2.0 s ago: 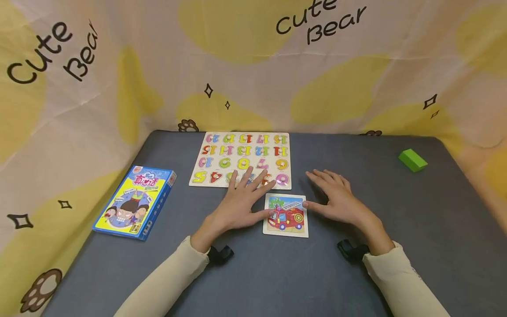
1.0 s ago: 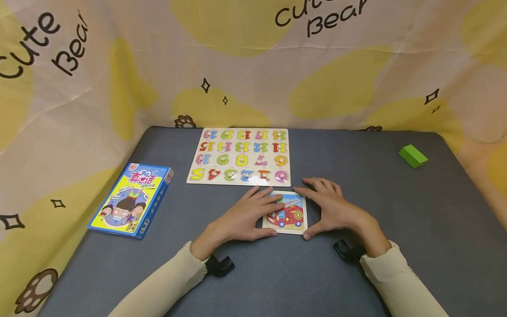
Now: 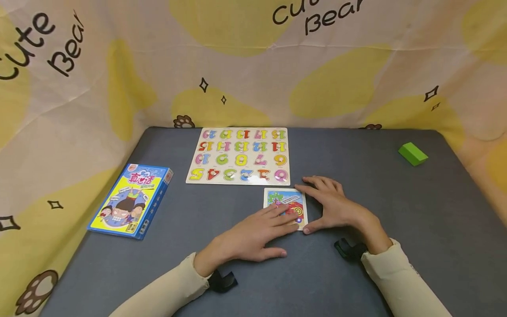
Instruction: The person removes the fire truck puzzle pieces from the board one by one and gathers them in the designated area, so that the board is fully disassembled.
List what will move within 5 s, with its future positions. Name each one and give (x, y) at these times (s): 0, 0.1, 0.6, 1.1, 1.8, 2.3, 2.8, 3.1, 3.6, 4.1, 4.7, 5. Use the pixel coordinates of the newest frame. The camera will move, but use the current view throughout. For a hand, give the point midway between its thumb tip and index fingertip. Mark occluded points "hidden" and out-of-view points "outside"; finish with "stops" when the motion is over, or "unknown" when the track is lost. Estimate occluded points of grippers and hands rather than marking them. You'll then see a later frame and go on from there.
right hand: (296, 208) (296, 207) (295, 198) (279, 197) (272, 200) stops

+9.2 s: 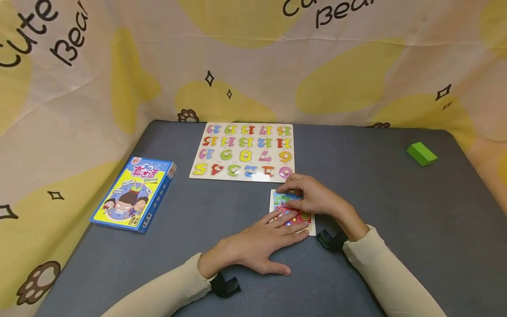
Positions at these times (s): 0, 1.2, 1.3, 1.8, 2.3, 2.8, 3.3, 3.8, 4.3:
blue and green corner jigsaw piece: (279, 198) (284, 191) (287, 188) (312, 169) (312, 157) (311, 146) (311, 145) (308, 140) (308, 137)
right hand: (277, 201) (281, 193) (285, 189) (310, 168) (311, 158) (310, 145) (312, 144) (309, 139) (312, 136)

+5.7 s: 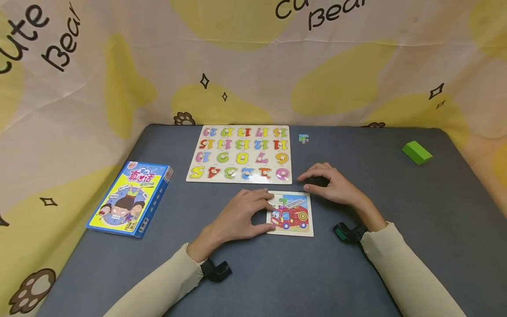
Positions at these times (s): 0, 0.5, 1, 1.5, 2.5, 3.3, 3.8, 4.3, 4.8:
right hand: (299, 185) (295, 189) (285, 203) stops

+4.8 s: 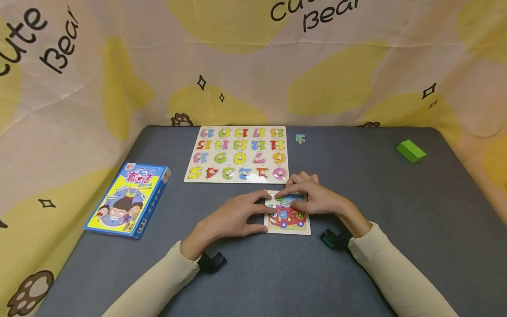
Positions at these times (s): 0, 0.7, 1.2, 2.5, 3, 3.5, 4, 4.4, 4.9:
blue jigsaw piece with green tab: (286, 198) (287, 198) (288, 195) (322, 146) (322, 144) (321, 140) stops
right hand: (281, 202) (281, 201) (283, 197) (319, 146) (323, 144) (323, 139) stops

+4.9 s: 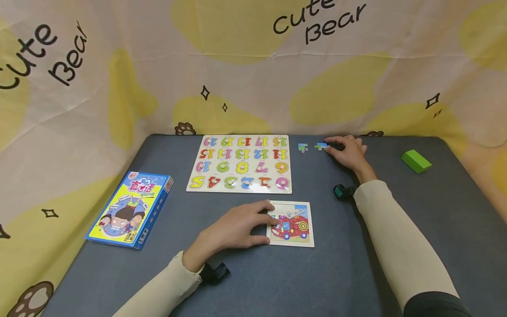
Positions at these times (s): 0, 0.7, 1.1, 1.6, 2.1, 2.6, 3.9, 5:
right hand: (324, 144) (315, 156) (296, 195) (297, 217) stops

